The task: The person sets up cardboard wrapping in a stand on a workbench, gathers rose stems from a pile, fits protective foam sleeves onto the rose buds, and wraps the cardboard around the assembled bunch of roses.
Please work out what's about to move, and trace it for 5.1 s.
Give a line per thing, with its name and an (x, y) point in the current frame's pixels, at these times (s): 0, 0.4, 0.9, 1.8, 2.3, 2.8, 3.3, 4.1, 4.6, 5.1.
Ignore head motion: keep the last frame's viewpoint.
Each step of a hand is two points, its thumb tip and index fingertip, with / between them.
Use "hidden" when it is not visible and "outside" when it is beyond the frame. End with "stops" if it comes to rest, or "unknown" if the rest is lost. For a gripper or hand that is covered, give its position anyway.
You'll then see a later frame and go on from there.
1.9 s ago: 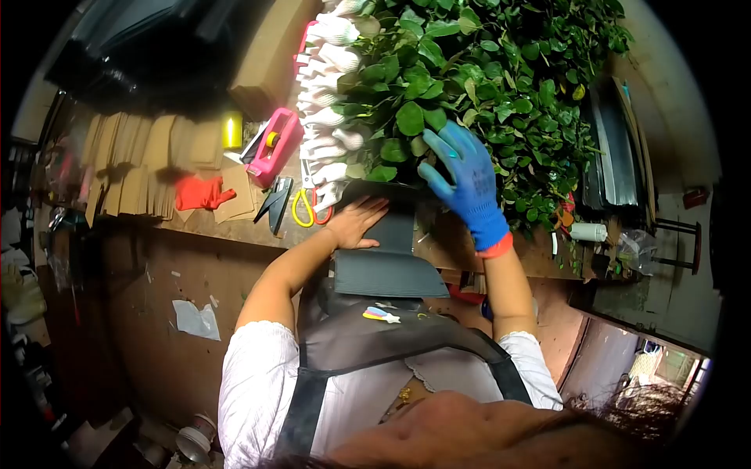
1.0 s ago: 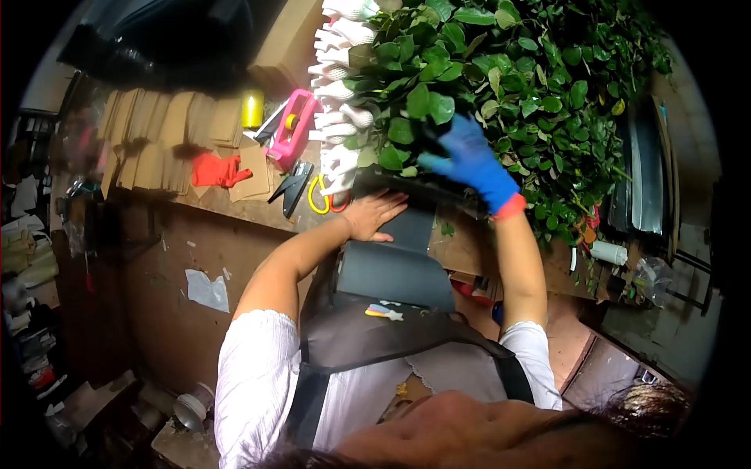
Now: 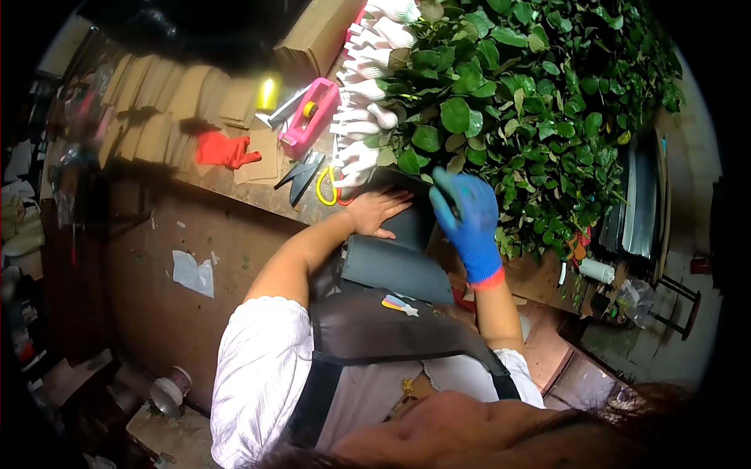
black corrugated wrapping sheet: (401, 234) (405, 230) (417, 214) (397, 210) (410, 219) stops
brown cardboard square: (258, 157) (258, 157) (258, 157) (264, 148) (388, 204) (387, 212) (389, 220) (387, 212) stops
leafy rose stem: hidden hidden hidden hidden hidden hidden hidden (560, 182) (482, 266) (466, 265)
left hand: (394, 236)/(409, 199) (392, 238)/(407, 200) (392, 236)/(407, 201) (275, 173)/(241, 142) (349, 226)/(326, 186) (365, 213)/(377, 207) (382, 225)/(385, 216) (379, 222)/(382, 217) (378, 242)/(392, 191) (392, 240)/(405, 220)
right hand: (431, 196)/(435, 172) (416, 190)/(422, 180) (381, 258)/(377, 238) (382, 255)/(385, 228) (400, 219)/(405, 204) (395, 212)/(396, 222) (421, 213)/(419, 207) (597, 230)/(605, 206) (519, 287)/(519, 276) (543, 164)/(549, 156)

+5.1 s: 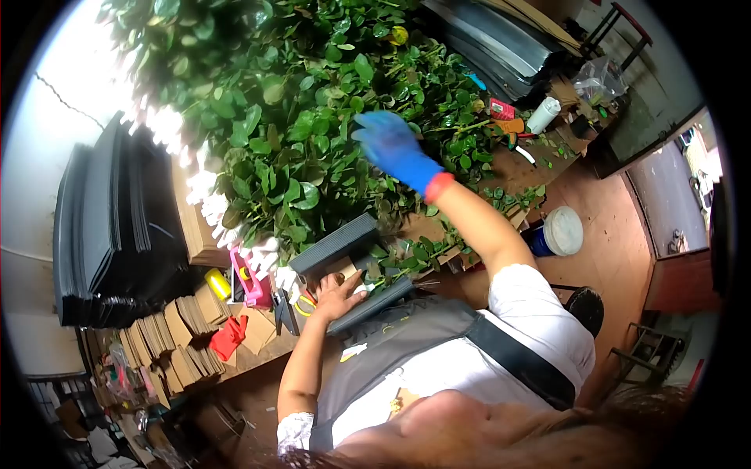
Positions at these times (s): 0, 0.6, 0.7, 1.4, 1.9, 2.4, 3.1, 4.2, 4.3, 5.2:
bunch of leafy rose stems: hidden hidden hidden hidden hidden (319, 141) (262, 81) hidden hidden hidden
leafy rose stem: hidden hidden hidden hidden hidden hidden hidden hidden (316, 132) (312, 84)
left hand: (364, 296)/(360, 275) (357, 304)/(355, 292) stops
right hand: (364, 145)/(360, 135) (367, 148)/(365, 142) (361, 134)/(361, 127) (388, 173)/(384, 172) (363, 147)/(346, 123) (343, 146)/(318, 138) (298, 64)/(276, 70) (327, 143)/(304, 122) (329, 144)/(308, 127) (327, 106)/(330, 96)

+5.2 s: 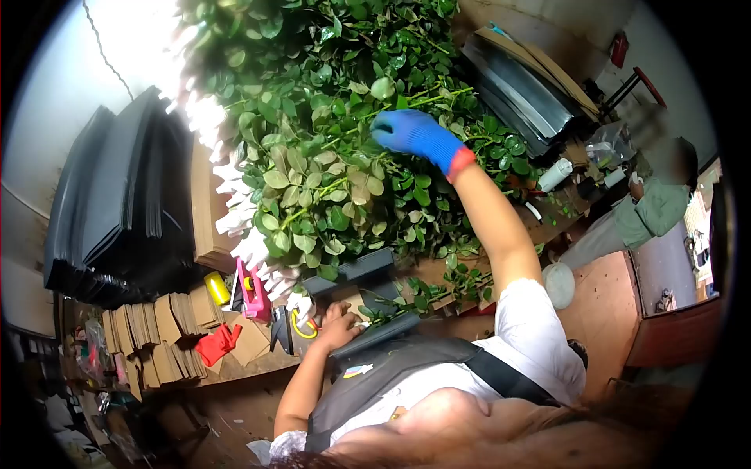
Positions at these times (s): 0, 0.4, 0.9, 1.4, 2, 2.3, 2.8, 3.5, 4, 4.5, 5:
leafy rose stem: (375, 115) (353, 110) (359, 118) (359, 118) hidden hidden hidden hidden hidden hidden hidden
leafy rose stem: hidden hidden hidden hidden (362, 50) (372, 121) stops
leafy rose stem: hidden hidden hidden hidden hidden hidden (411, 182) (443, 282) (445, 288) hidden hidden
leafy rose stem: hidden hidden hidden hidden hidden hidden hidden (371, 174) (355, 174) (432, 266) (439, 279)
left hand: (362, 329)/(358, 322) (361, 330)/(357, 321) (361, 331)/(358, 321) (361, 329)/(358, 321) (361, 330)/(358, 322) (361, 329)/(357, 322) (361, 330)/(359, 321) (362, 331)/(357, 310) (358, 319)/(357, 310) (357, 318)/(347, 296) (355, 314)/(353, 297)
right hand: (376, 138)/(377, 128) (374, 114)/(370, 103) (391, 129)/(386, 115) (357, 196)/(349, 178) (375, 68)/(372, 48) (386, 190)/(381, 171) (465, 174)/(448, 159) (442, 271)/(436, 265) (400, 161)/(382, 148) (457, 262)/(447, 255) (389, 185)/(382, 168)

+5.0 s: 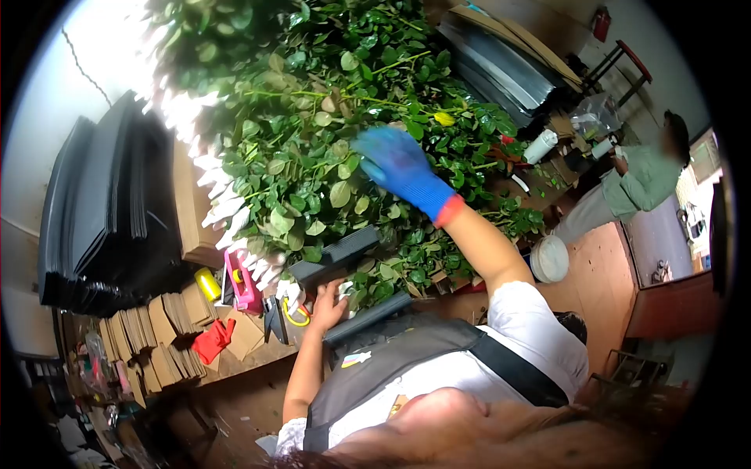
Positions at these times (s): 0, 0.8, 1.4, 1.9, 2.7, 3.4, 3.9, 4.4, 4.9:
leafy rose stem: hidden hidden hidden hidden (348, 101) (397, 80) (402, 80) (408, 81) (416, 82)
leafy rose stem: hidden hidden hidden hidden hidden hidden (292, 102) (320, 109) (329, 186)
left hand: (346, 298)/(342, 280) (340, 289)/(330, 280) (339, 290)/(326, 276) (341, 290)/(327, 279) (342, 289)/(336, 284) (342, 288)/(337, 286) (342, 289)/(336, 285) (341, 288)/(337, 286) (336, 290)/(334, 278)
right hand: (367, 161)/(358, 145) (436, 237)/(430, 231) (431, 236)/(428, 231) (428, 238)/(424, 232) (365, 108)/(356, 92) (377, 111)/(358, 96) (324, 66)/(314, 59) (380, 64)/(371, 60) (405, 123)/(381, 99)

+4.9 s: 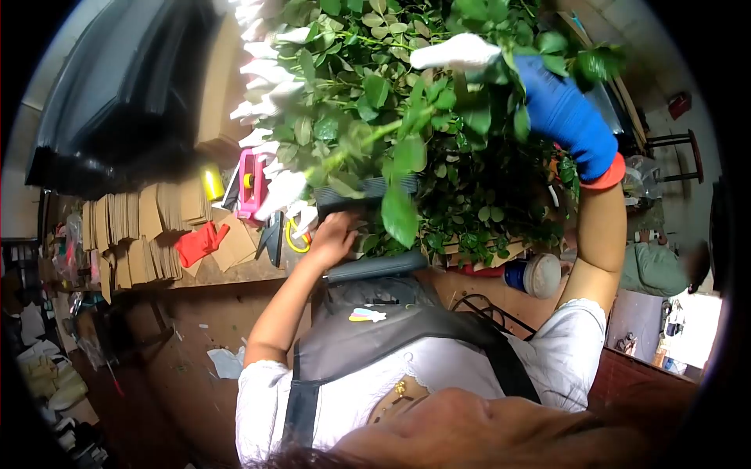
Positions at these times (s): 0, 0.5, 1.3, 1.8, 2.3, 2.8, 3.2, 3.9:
leafy rose stem: (557, 70) (582, 142) (492, 210) (448, 223) (452, 226) hidden hidden hidden
leafy rose stem: (405, 120) (419, 124) (409, 31) hidden hidden hidden hidden hidden
leafy rose stem: hidden hidden hidden (430, 77) (424, 98) (439, 207) (444, 209) (440, 203)
left hand: (353, 228)/(355, 214) (339, 17)/outside (318, 43)/(320, 35) (353, 234)/(363, 213) (349, 232)/(346, 214) (354, 231)/(340, 214) (351, 230)/(345, 216) (350, 228)/(341, 221)
right hand: (513, 96)/(499, 62) (524, 152)/(520, 117) (538, 210)/(524, 198) (456, 216)/(447, 208) (485, 118)/(482, 102) (500, 195)/(493, 184) (407, 237)/(403, 214) (368, 219)/(378, 213)

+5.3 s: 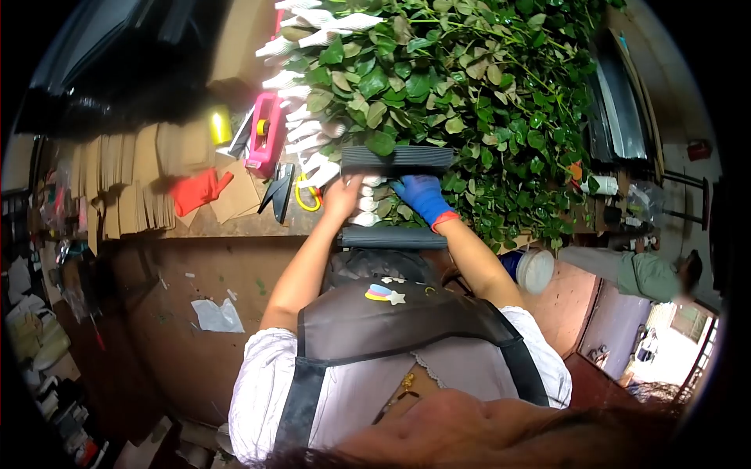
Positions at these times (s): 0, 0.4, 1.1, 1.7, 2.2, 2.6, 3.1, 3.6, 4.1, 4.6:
white foam bud sleeves: (367, 202) (325, 221) (336, 200) (347, 212) (319, 221) (347, 227) (290, 229) (329, 270) (348, 240) (326, 368)
round metal basin: hidden hidden hidden hidden hidden hidden hidden (329, 228) (312, 219) (309, 303)
left hand: (360, 174)/(359, 175) (329, 203)/(325, 213) (347, 189)/(349, 202) (360, 202)/(349, 206) (335, 218)/(323, 213) (358, 223)/(354, 219) (278, 225)/(281, 233) (324, 252)/(320, 252) (334, 229)/(338, 232) (310, 354)/(311, 351)
right hand: (392, 186)/(400, 176) (391, 193)/(400, 179) (389, 193)/(404, 185) (390, 205)/(400, 184) (390, 208)/(393, 192) (387, 221)/(391, 210) (384, 219)/(388, 209) (350, 226)/(346, 202) (349, 228)/(344, 207) (356, 219)/(348, 203)

